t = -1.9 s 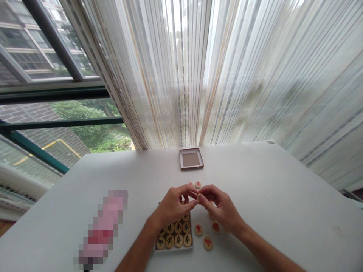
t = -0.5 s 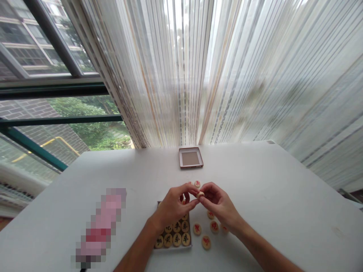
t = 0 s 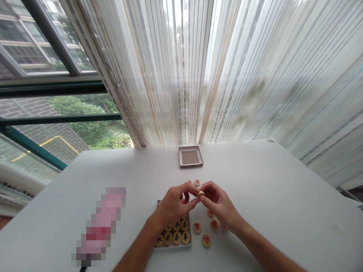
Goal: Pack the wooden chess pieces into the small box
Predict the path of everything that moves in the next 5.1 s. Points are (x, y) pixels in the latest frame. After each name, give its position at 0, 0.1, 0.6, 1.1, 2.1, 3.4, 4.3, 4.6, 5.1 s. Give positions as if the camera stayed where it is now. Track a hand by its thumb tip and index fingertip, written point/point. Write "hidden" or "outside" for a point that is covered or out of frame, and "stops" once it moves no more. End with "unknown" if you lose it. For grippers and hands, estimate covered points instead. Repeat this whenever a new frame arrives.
round wooden chess piece with red character: (201, 194) (200, 194) (198, 190) (197, 191) (197, 190) hidden (182, 187) (184, 188) (159, 208)
left hand: (199, 200)/(200, 195) (199, 200)/(200, 194) (197, 195)/(199, 187) (197, 191)/(198, 188) (199, 196)/(199, 187) (181, 188)/(176, 186) (185, 192)/(187, 182) (186, 195)/(188, 185) (159, 211)/(160, 207)
right hand: (200, 196)/(201, 193) (200, 195)/(201, 193) (202, 191)/(200, 188) (199, 194)/(200, 192) (201, 194)/(199, 189) (221, 169)/(219, 170) (218, 171)/(215, 172) stops

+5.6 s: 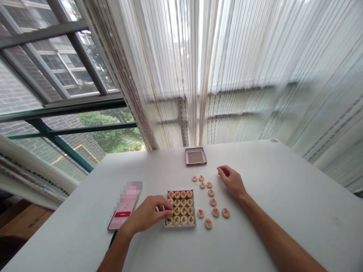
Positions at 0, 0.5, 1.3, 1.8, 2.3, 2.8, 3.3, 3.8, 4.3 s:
left hand: (172, 212)/(172, 212) (172, 204)/(172, 204) (175, 187)/(174, 189) (170, 200)/(169, 192) (171, 200)/(170, 191) (171, 202)/(168, 190) (171, 190)/(170, 182) (184, 181)/(185, 183) (182, 187)/(182, 189)
right hand: (219, 169)/(218, 170) (219, 169)/(217, 170) (218, 169)/(217, 170) (218, 169)/(217, 171) (219, 169)/(217, 171) (218, 169)/(217, 171) (218, 169)/(216, 171) (215, 178)/(216, 181) (215, 191)/(220, 189)

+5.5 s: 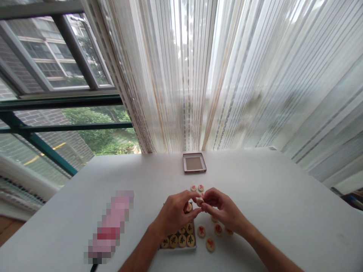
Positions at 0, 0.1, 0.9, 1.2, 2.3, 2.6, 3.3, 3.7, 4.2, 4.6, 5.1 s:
left hand: (200, 210)/(200, 199) (200, 210)/(200, 202) (197, 206)/(198, 199) (197, 206)/(197, 199) (199, 206)/(199, 197) (199, 208)/(198, 199) (198, 207)/(197, 199) (192, 199)/(192, 197) (195, 204)/(196, 199) (198, 205)/(196, 202) (198, 210)/(198, 201)
right hand: (203, 206)/(202, 201) (202, 206)/(201, 202) (203, 207)/(200, 202) (204, 207)/(199, 201) (204, 207)/(198, 198) (203, 208)/(198, 199) (202, 208)/(197, 201) (205, 201)/(203, 192) (202, 205)/(197, 198) (199, 209)/(197, 203) (199, 210)/(199, 205)

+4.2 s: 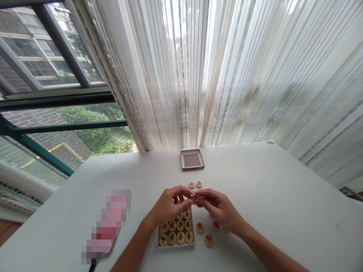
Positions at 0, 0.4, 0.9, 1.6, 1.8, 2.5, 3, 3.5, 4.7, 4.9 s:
round wooden chess piece with red character: (195, 197) (195, 200) (195, 200) (195, 201) (193, 203) (181, 196) (176, 206) (171, 216) stops
left hand: (193, 201)/(194, 195) (196, 201)/(194, 198) (196, 206)/(196, 197) (194, 207)/(196, 199) (194, 206)/(193, 201) (182, 197)/(185, 192) (175, 200)/(174, 199) (176, 221)/(176, 216) (174, 214)/(174, 202) (173, 202)/(173, 201)
right hand: (199, 201)/(194, 194) (197, 205)/(194, 199) (197, 206)/(197, 201) (197, 205)/(197, 200) (196, 206)/(196, 203) (201, 200)/(199, 199) (201, 201)/(198, 201) (200, 202)/(198, 202) (205, 195)/(202, 195) (206, 196)/(204, 197)

